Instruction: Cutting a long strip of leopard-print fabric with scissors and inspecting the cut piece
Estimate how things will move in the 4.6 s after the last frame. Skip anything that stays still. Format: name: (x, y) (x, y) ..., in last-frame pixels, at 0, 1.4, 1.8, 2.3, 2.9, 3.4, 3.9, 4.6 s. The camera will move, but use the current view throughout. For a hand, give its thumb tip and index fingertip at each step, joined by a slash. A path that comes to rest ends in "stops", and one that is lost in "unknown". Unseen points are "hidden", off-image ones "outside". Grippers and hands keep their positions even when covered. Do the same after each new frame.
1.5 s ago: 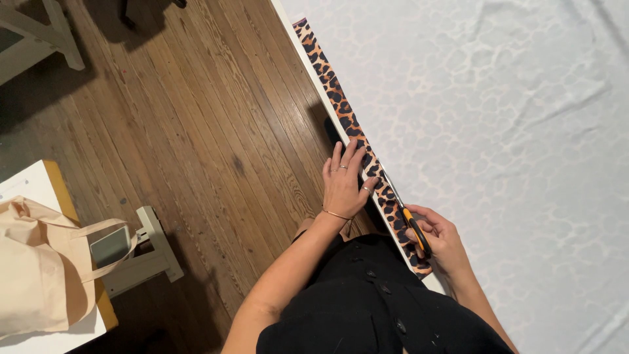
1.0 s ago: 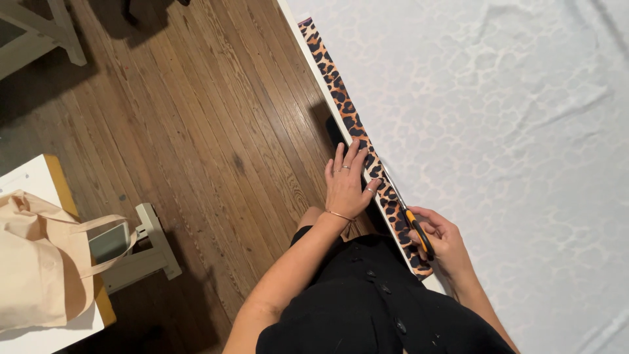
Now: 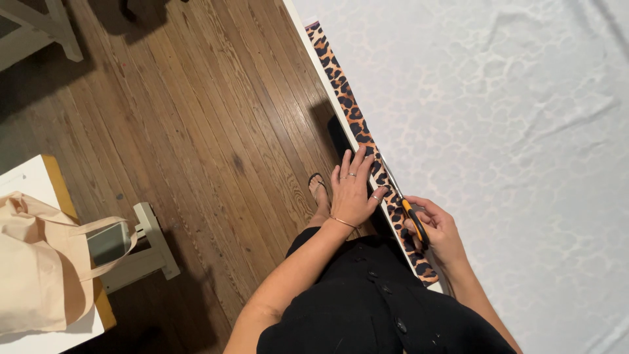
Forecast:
orange and black scissors: (405, 205) (395, 185) (395, 183) (393, 178) (393, 175) (388, 164) (386, 157) (382, 151)
left hand: (387, 190)/(373, 157) (387, 187)/(371, 154) (370, 141)/(354, 107) stops
right hand: (404, 224)/(406, 200) (393, 205)/(396, 182) (393, 203)/(395, 179) (392, 198)/(394, 175) (391, 195)/(395, 172) (386, 184)/(389, 162) (383, 176)/(387, 154) (383, 167)/(385, 148)

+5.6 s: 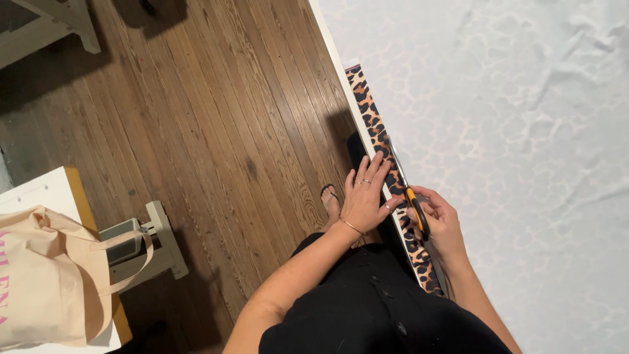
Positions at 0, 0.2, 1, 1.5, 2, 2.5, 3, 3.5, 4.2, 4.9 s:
orange and black scissors: (410, 193) (408, 190) (404, 174) (406, 173) (401, 160) (398, 152) (396, 148) (395, 145) (390, 134) (385, 124)
left hand: (403, 202)/(389, 163) (402, 201)/(389, 163) (398, 197)/(390, 162) (377, 144)/(366, 118) (380, 134)/(365, 101) stops
right hand: (406, 211)/(411, 189) (406, 210)/(411, 188) (400, 193)/(404, 170) (404, 192)/(406, 171) (398, 180)/(401, 159) (394, 172)/(398, 151) (394, 167)/(398, 147) (391, 164)/(395, 144) (387, 152)/(391, 132) (380, 143)/(385, 123)

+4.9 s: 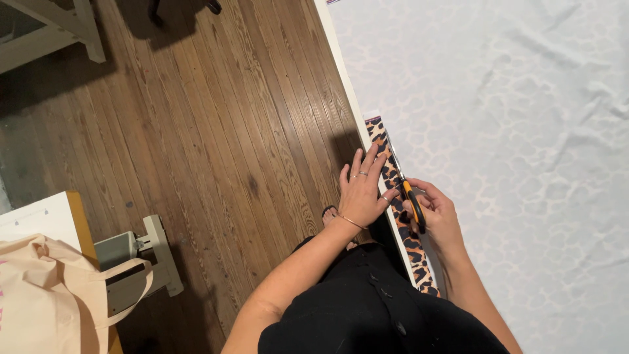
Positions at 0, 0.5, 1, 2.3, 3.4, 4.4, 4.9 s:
orange and black scissors: (407, 185) (407, 185) (403, 174) (417, 178) (495, 261) stops
long leopard-print fabric strip: (409, 234) (409, 234) (409, 234) (409, 234) (409, 234) (396, 211) (394, 120)
left hand: (399, 192)/(385, 156) (398, 191)/(384, 156) (397, 192)/(384, 155) (396, 190)/(384, 156) outside (372, 111)/(368, 110) outside
right hand: (402, 205)/(406, 182) (402, 204)/(407, 183) (397, 192)/(403, 171) (411, 200)/(417, 177) (513, 319)/(511, 306) (438, 287)/(442, 267) (389, 205)/(376, 183)

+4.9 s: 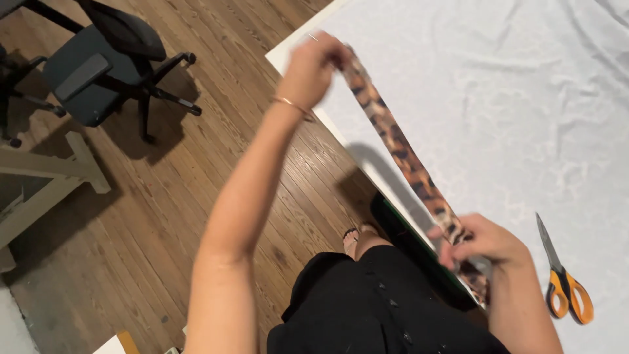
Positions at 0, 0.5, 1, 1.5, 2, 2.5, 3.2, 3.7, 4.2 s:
long leopard-print fabric strip: (413, 172) (333, 124) (360, 118) (358, 120) (355, 113) (339, 126) (334, 126) (336, 123) (344, 135)
left hand: (323, 70)/(347, 61) outside (299, 41)/(304, 39) (274, 44)/(276, 48) (290, 19)/(287, 22) (267, 35)/(263, 34) (256, 19)/(251, 19) (255, 13)/(252, 13) (261, 24)/(258, 18)
right hand: (450, 257)/(428, 240) (416, 205)/(406, 202) (402, 168)/(395, 167) (402, 169)/(396, 170) (397, 168)/(388, 172) (391, 171)/(391, 184) (387, 173)/(386, 181) (390, 171)/(390, 178) (391, 170)/(385, 175)

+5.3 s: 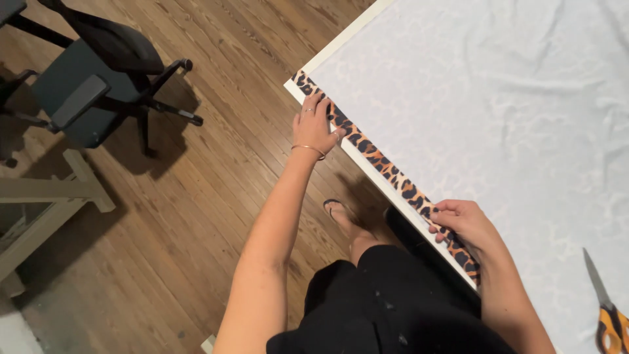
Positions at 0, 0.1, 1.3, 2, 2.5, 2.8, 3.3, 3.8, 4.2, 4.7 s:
orange and black scissors: (606, 306) (606, 306) (606, 306) (606, 306) (606, 306) (606, 306) (606, 306) (606, 306) (569, 273) (583, 296)
long leopard-print fabric strip: (378, 160) (378, 157) (393, 179) (391, 173) (393, 172) (393, 174) (390, 172) (395, 173) (397, 177) (398, 178)
left hand: (348, 132)/(329, 101) (350, 133)/(335, 104) (382, 167)/(361, 150) (386, 166)/(365, 151) (386, 164)/(364, 150) (385, 164)/(364, 150) (383, 163)/(361, 149) (419, 226)/(437, 220) (418, 240)/(445, 228) (425, 239)/(446, 227)
right hand: (429, 216)/(428, 214) (430, 219)/(431, 212) (460, 269)/(456, 236) (470, 266)/(474, 262) (473, 266)/(476, 263) (471, 267)/(473, 263) (470, 264)/(472, 261) (474, 267)/(473, 263) (624, 326)/(610, 314) outside

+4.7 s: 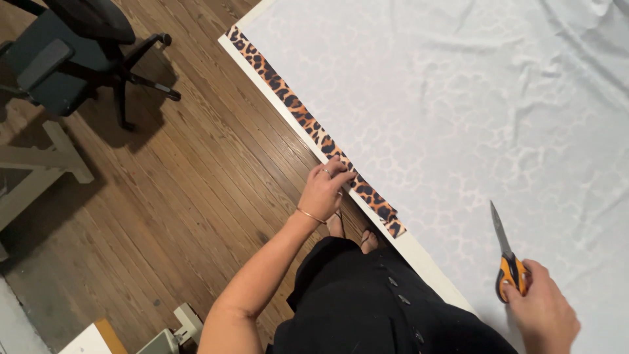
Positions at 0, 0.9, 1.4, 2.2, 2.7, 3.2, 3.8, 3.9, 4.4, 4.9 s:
orange and black scissors: (509, 259) (400, 200) (397, 199) (377, 191) (370, 185) (366, 180) (367, 181) (367, 181) (369, 180) (364, 174)
left hand: (335, 187)/(353, 175) (332, 188)/(343, 175) (332, 190)/(343, 174) (333, 192)/(343, 173) (331, 193)/(343, 174) (326, 185)/(340, 168) (299, 132)/(305, 129) (298, 131)/(302, 130) (308, 141)/(316, 139) (306, 163)/(323, 150)
right hand: (509, 284)/(524, 267) (409, 208)/(397, 197) (405, 206)/(394, 194) (379, 204)/(375, 184) (370, 199)/(367, 179) (363, 194)/(360, 174) (368, 195)/(365, 175) (367, 197)/(364, 176) (370, 192)/(367, 175) (362, 186)/(358, 166)

